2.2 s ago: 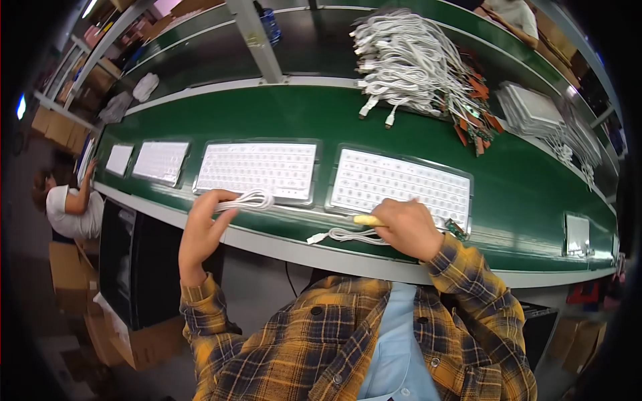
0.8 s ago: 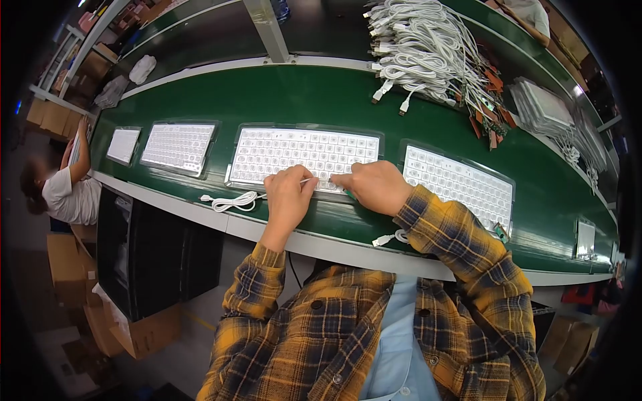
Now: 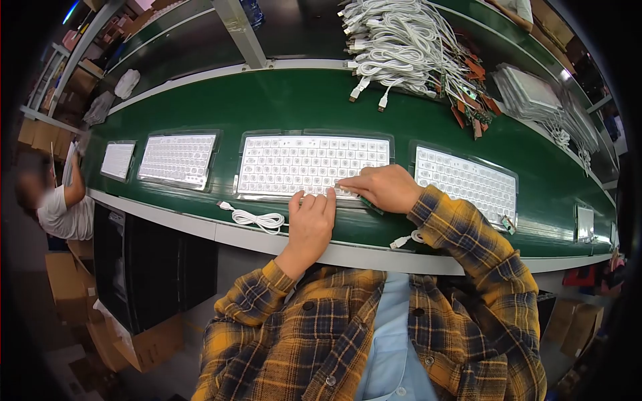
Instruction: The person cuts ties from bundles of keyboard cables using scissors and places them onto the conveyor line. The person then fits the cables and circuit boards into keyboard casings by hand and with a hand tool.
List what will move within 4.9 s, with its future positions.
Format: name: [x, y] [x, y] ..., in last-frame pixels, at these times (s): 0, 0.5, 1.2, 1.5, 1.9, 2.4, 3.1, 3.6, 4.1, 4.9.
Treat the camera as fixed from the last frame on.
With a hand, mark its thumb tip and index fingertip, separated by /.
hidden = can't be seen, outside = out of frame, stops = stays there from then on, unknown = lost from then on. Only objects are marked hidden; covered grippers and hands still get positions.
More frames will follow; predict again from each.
yellow-handled hand tool: [346, 186] [342, 190] [334, 190] [331, 190] [345, 204] [322, 237] [289, 227] [237, 190] [184, 189] [190, 168]
white USB cable with circuit board: [259, 220] [247, 221] [234, 216] [231, 217] [232, 219] [221, 213] stops
white USB cable with circuit board: hidden hidden hidden hidden hidden [276, 9] outside [228, 191] [160, 181] [166, 185]
left hand: [329, 208]/[331, 189] [326, 215]/[330, 194] [316, 217]/[322, 195] [311, 218]/[317, 197] [314, 217]/[320, 202] [285, 23]/[284, 23] outside [174, 187]/[181, 181] [160, 188]/[165, 180] [179, 167]/[176, 169]
right hand: [354, 189]/[346, 183] [351, 194]/[343, 187] [337, 194]/[327, 187] [343, 193]/[338, 186] [352, 217]/[343, 197] [323, 244]/[324, 227] [293, 235]/[296, 219] [244, 187]/[234, 169] [184, 196]/[191, 196] [192, 170]/[195, 166]

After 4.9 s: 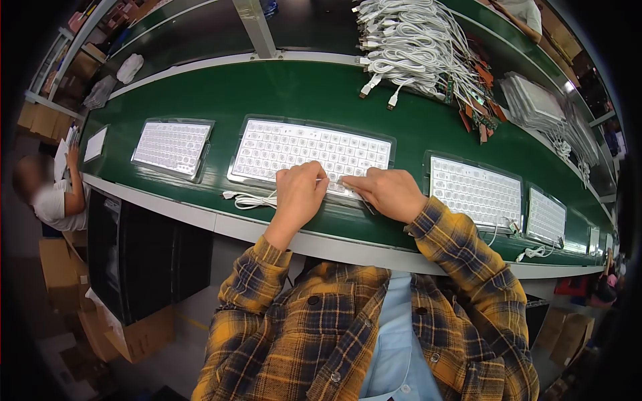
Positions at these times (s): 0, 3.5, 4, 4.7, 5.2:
yellow-handled hand tool: [350, 184] hidden hidden [309, 260] [311, 254]
white USB cable with circuit board: [255, 200] [232, 304] stops

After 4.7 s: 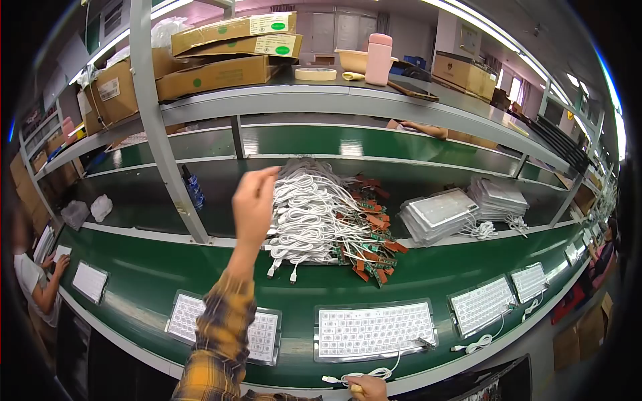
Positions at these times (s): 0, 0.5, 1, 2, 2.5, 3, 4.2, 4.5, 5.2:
yellow-handled hand tool: [356, 390] [356, 386] [388, 358] [333, 357] [342, 349] [344, 352] [380, 346] [387, 347] [357, 387]
white USB cable with circuit board: hidden [285, 179] [310, 273] [218, 370] [248, 372] [268, 369] [321, 372] [328, 370] [355, 382]
left hand: [268, 184]/[273, 173] [292, 187]/[291, 184] [314, 242]/[321, 223] [291, 382]/[293, 379] [309, 352]/[308, 353] [328, 352]/[325, 353] [366, 364]/[370, 352] [377, 364]/[382, 351] [307, 239]/[307, 236]
right hand: [352, 381]/[349, 374] [350, 387]/[347, 376] [368, 358]/[377, 342] [331, 365]/[336, 361] [348, 353]/[344, 346] [353, 352]/[347, 346] [387, 345]/[379, 343] [392, 349]/[387, 346] [364, 386]/[361, 376]

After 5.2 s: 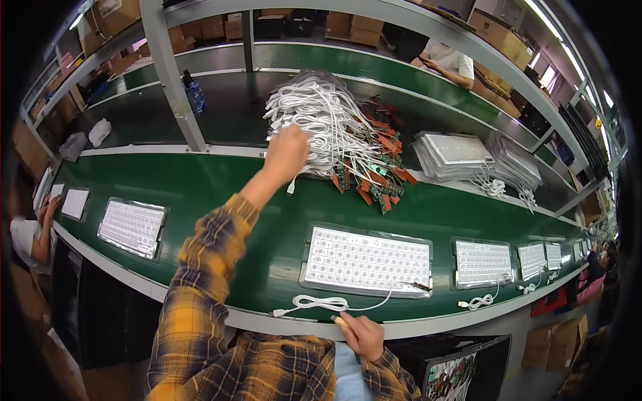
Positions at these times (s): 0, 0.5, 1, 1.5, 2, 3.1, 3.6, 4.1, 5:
yellow-handled hand tool: [341, 323] [346, 316] [346, 315] [386, 300] [246, 291] [198, 256] [210, 260] [220, 266] [253, 273]
white USB cable with circuit board: hidden [290, 85] [306, 82] [337, 121] [162, 262] [143, 266] [151, 270] [164, 274] [190, 285]
left hand: [308, 145]/[309, 142] [296, 92]/[296, 88] [302, 88]/[302, 75] [328, 134]/[338, 120] [151, 271]/[157, 256] [185, 258]/[183, 259] [193, 260]/[191, 262] [207, 265]/[205, 267] [242, 290]/[243, 276]
right hand: [348, 323]/[347, 310] [345, 321]/[348, 308] [345, 320]/[348, 307] [365, 297]/[384, 274] [252, 293]/[254, 289] [202, 257]/[202, 252] [215, 262]/[213, 259] [225, 268]/[222, 262] [260, 276]/[255, 269]

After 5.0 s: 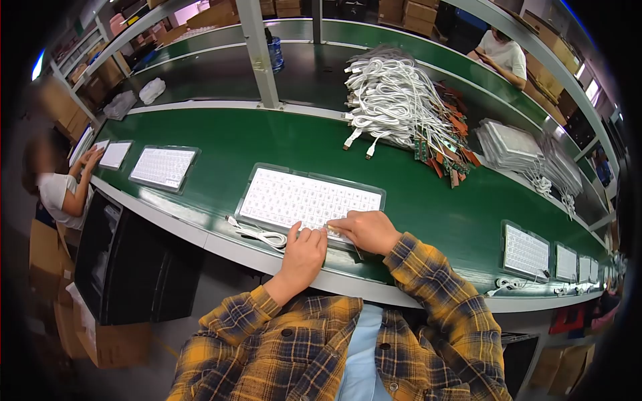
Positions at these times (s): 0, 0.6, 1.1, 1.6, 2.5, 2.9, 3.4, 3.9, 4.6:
yellow-handled hand tool: [334, 228] [352, 232] [399, 205] [413, 202] [302, 234] [235, 213] [243, 190] [238, 198] [247, 201]
white USB cable with circuit board: [261, 236] [285, 242] [318, 251] [318, 251] hidden hidden hidden hidden hidden
white USB cable with circuit board: hidden hidden hidden [380, 66] [173, 203] [160, 205] [156, 200] [162, 202] [171, 205]
left hand: [321, 244]/[325, 229] [344, 252]/[349, 237] [360, 171]/[364, 158] [380, 71]/[375, 61] [187, 212]/[190, 198] [213, 222]/[216, 217] [211, 194]/[210, 195] [220, 195]/[218, 197] [233, 200]/[230, 203]
right hand: [341, 230]/[336, 224] [359, 237]/[357, 229] [402, 214]/[400, 200] [415, 210]/[418, 192] [310, 236]/[312, 232] [234, 222]/[244, 225] [245, 194]/[250, 193] [245, 198]/[245, 197] [257, 202]/[250, 198]

